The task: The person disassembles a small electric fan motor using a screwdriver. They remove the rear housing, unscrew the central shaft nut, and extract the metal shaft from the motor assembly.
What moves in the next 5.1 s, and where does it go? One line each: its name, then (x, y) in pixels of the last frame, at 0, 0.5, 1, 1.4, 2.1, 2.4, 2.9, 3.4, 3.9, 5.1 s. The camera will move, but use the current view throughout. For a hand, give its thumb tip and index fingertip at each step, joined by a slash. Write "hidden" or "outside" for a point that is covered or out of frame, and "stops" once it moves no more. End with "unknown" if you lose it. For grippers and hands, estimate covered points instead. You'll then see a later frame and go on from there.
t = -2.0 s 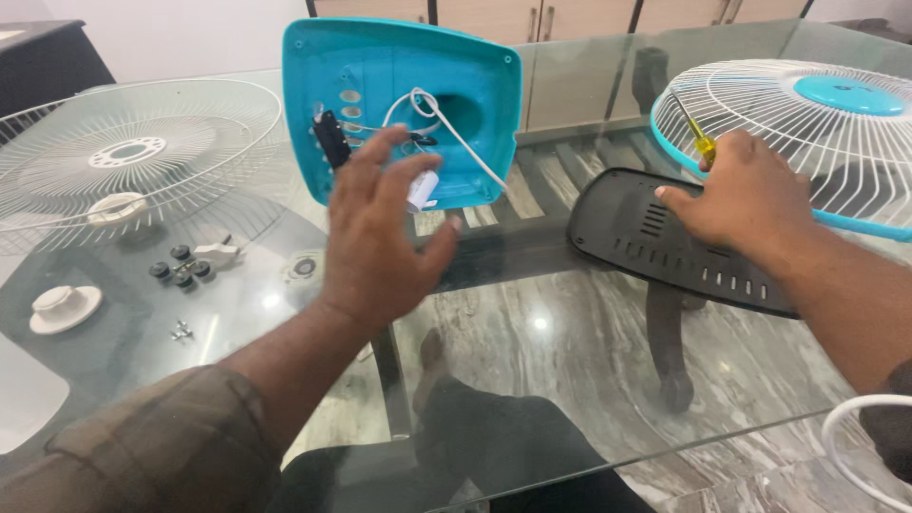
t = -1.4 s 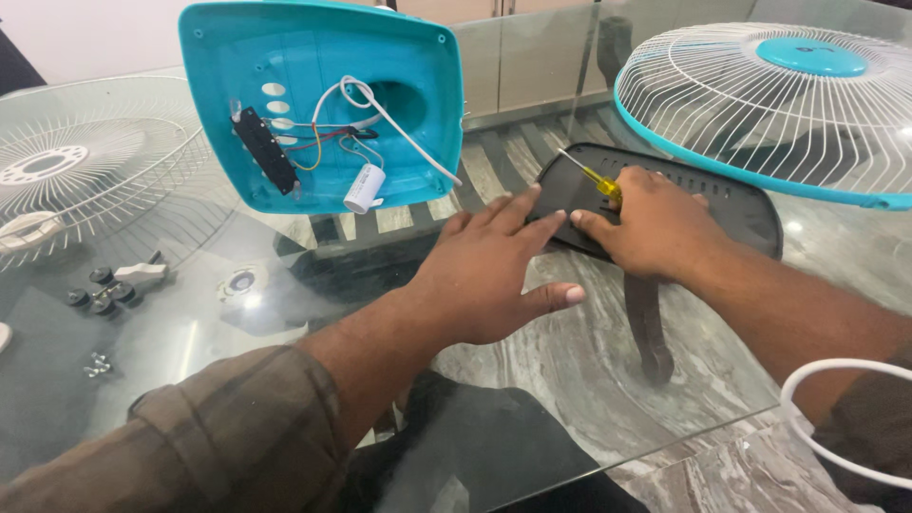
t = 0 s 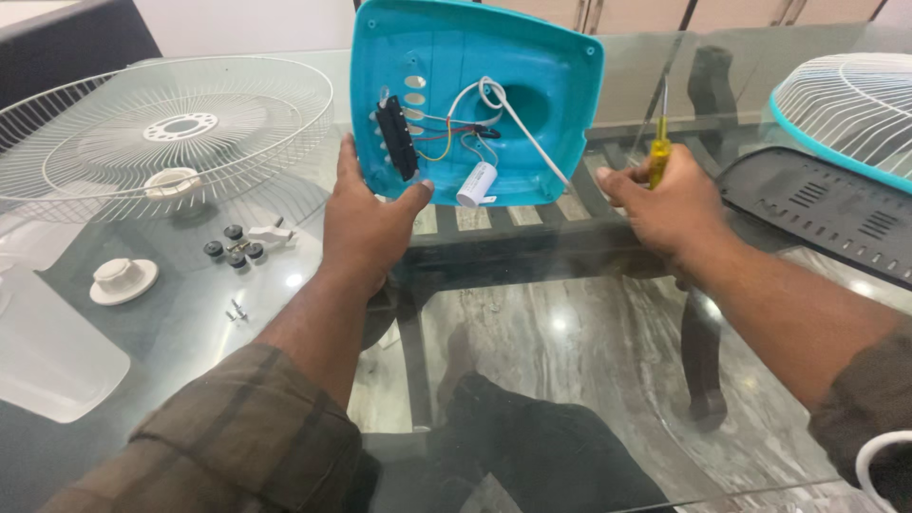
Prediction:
yellow-handled screwdriver: (660, 147) (651, 148) (660, 144) (575, 156) (611, 154) (621, 149) (557, 166) (575, 138) (652, 127) (622, 140)
turquoise fan body with white motor: (475, 103) (514, 104) (560, 108) (605, 102) (613, 99) (618, 99) (612, 105) (618, 99) (636, 88) (630, 94)
left hand: (428, 189)/(342, 136) (444, 191)/(371, 138) (482, 240)/(439, 146) (518, 287)/(520, 194) (392, 171)/(351, 157) (403, 173)/(372, 156) (410, 176)/(381, 159) (414, 177)/(386, 159) (415, 174)/(389, 160) (414, 176)/(400, 164)
right hand: (601, 177)/(638, 176) (591, 188)/(633, 172) (597, 184)/(654, 159) (537, 206)/(585, 176) (547, 205)/(622, 172) (551, 192)/(639, 149) (520, 210)/(567, 184) (539, 183)/(590, 131) (600, 163)/(646, 144) (557, 175)/(619, 143)

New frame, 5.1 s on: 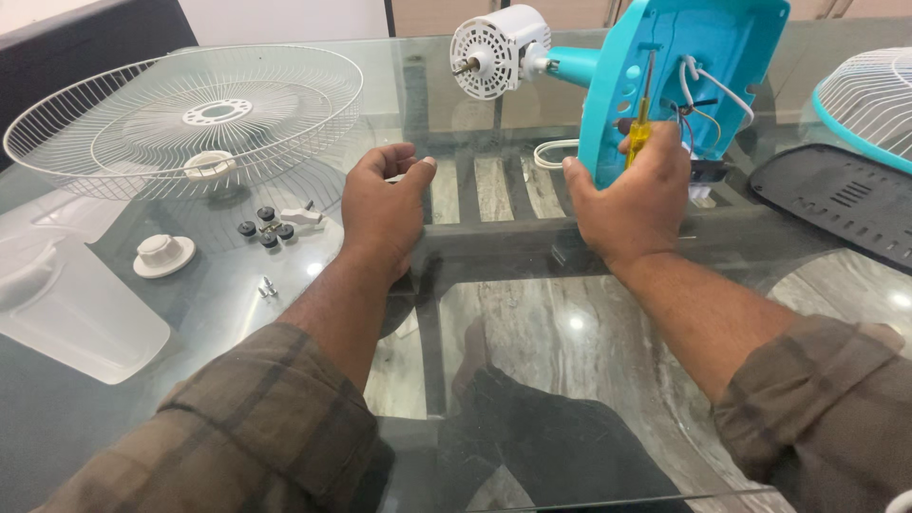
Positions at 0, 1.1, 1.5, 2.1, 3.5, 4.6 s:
yellow-handled screwdriver: (640, 128) (655, 119) (689, 132) (772, 131) (551, 195) (543, 198)
turquoise fan body with white motor: (648, 83) (651, 77) (651, 82) (648, 90) (661, 84) (667, 85)
left hand: (430, 161)/(416, 150) (428, 163)/(416, 153) (426, 166)/(409, 154) (421, 169)/(396, 151) (435, 165)/(427, 162) (403, 133)/(408, 144)
right hand: (573, 163)/(637, 132) (595, 170)/(651, 137) (633, 193)/(662, 158) (684, 175)/(752, 139) (539, 209)/(563, 209) (534, 211)/(558, 210)

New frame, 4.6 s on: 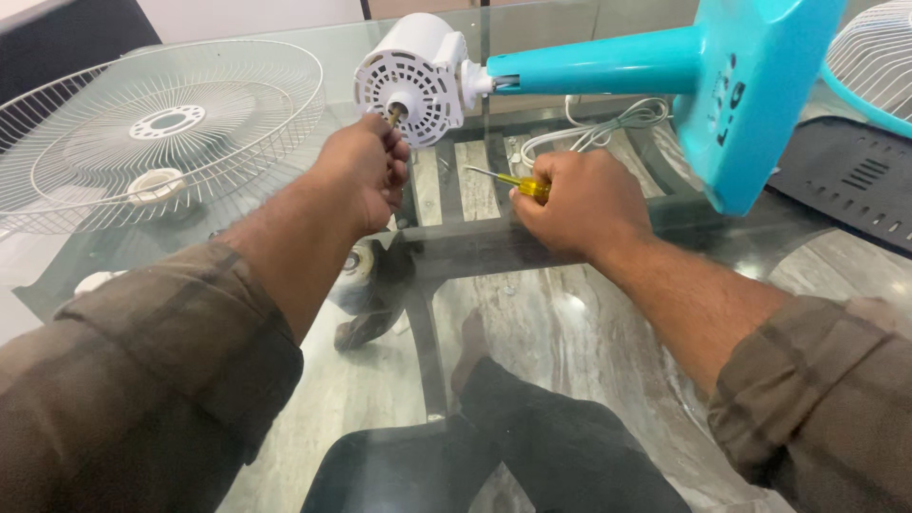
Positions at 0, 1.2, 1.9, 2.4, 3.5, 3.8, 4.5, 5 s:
yellow-handled screwdriver: (524, 184) (555, 175) (492, 140) (498, 96) (613, 135) (607, 135) (577, 136) (537, 155)
turquoise fan body with white motor: (641, 68) (632, 82) (632, 79) (614, 80) (638, 91) (641, 95) (630, 91) (633, 91)
left hand: (390, 128)/(394, 139) (433, 207)/(424, 210) (429, 208)/(417, 206) (453, 226)/(380, 128) (430, 207)/(361, 137) (425, 209)/(360, 142) (423, 201)/(370, 146) (426, 204)/(375, 149)
right hand: (515, 197)/(540, 196) (531, 178)/(560, 193) (471, 153)/(471, 179) (475, 125)/(483, 147) (579, 120)/(574, 137) (589, 114)/(560, 122) (539, 136)/(534, 141) (499, 189)/(521, 177)

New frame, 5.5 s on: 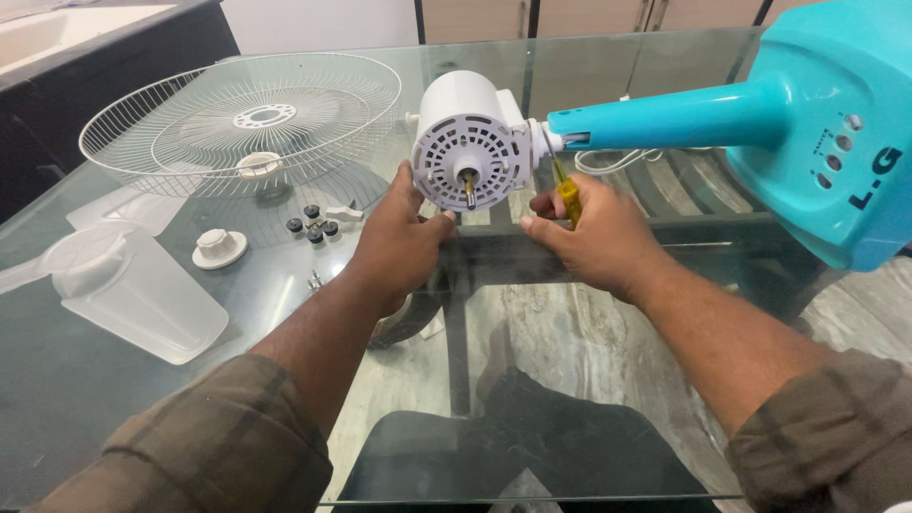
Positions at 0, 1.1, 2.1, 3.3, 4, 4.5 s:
yellow-handled screwdriver: (566, 190) (526, 238) (412, 254) (417, 258) (526, 198) (554, 182)
left hand: (451, 216)/(415, 156) (295, 217)/(306, 209) (319, 225)/(323, 216) (312, 219)/(311, 220) (296, 213)/(305, 210) (299, 191)/(295, 191)
right hand: (526, 223)/(546, 210) (507, 247)/(540, 254) (394, 267)/(425, 268) (398, 271)/(430, 275) (495, 204)/(511, 232) (521, 188)/(522, 211)

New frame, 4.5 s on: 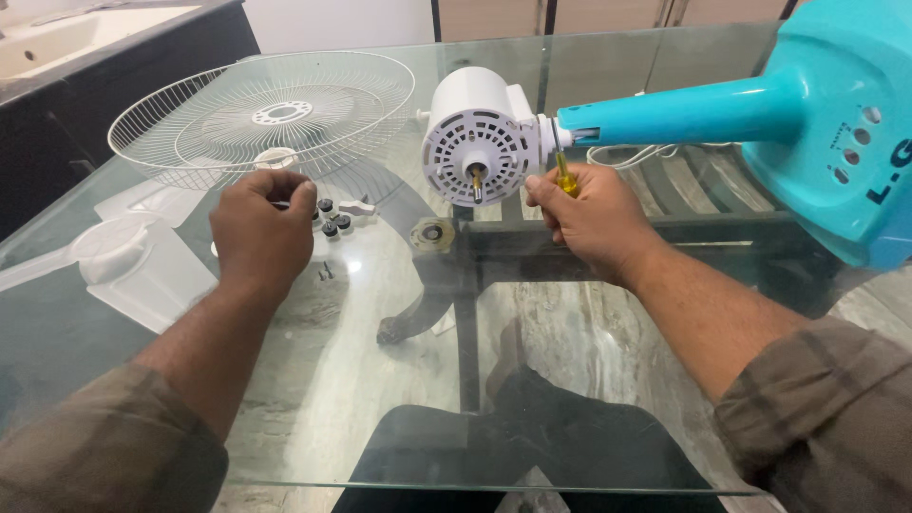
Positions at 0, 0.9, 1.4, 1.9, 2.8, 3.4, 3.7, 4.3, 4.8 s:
yellow-handled screwdriver: (564, 177) (558, 193) (549, 192) (570, 178) (580, 174) (562, 180) (546, 185) (550, 181) (570, 171)
turquoise fan body with white motor: (691, 113) (691, 113) (691, 113) (691, 113) (680, 117) (692, 127) (689, 129) (695, 131) (701, 131)
small metal screw: hidden (506, 211) (505, 212) (523, 182) (533, 174) (520, 170) (505, 168) (508, 171) (515, 169)
left hand: (311, 186)/(307, 187) (500, 208)/(500, 198) (502, 207)/(504, 193) (451, 208)/(380, 171) (492, 202)/(436, 173) (481, 168)/(416, 155) (479, 171)/(418, 157) (506, 191)/(417, 151) (506, 197)/(420, 151)
right hand: (531, 183)/(532, 206) (519, 209)/(508, 209) (513, 206)/(506, 210) (531, 185)/(530, 191) (540, 174)/(535, 176) (524, 172)/(527, 171) (510, 176)/(518, 176) (508, 176)/(518, 183) (516, 171)/(511, 182)

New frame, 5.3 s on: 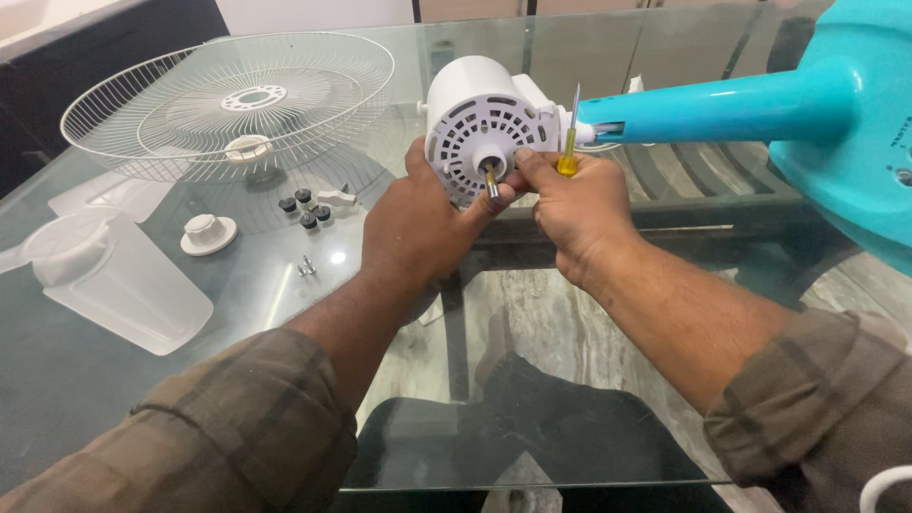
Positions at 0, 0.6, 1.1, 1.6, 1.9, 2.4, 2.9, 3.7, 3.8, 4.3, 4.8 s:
yellow-handled screwdriver: (569, 155) (563, 149) (564, 154) (574, 150) (565, 153) (569, 154) (548, 216) (530, 213) stops
left hand: (516, 191)/(414, 139) (519, 192)/(425, 147) (520, 196)/(432, 153) (516, 217)/(458, 149) (512, 195)/(426, 114) (508, 192)/(419, 129) (540, 248)/(509, 215) (545, 267)/(516, 198) (547, 268)/(514, 197) (550, 267)/(516, 193) (545, 259)/(517, 193)
right hand: (521, 150)/(513, 171) (520, 145)/(518, 165) (527, 152)/(516, 169) (537, 148)/(525, 164) (529, 156)/(516, 161) (531, 162)/(524, 155) (532, 176)/(529, 180) (526, 168)/(504, 197) (526, 167)/(504, 195) (530, 163)/(508, 199) (525, 165)/(524, 182)

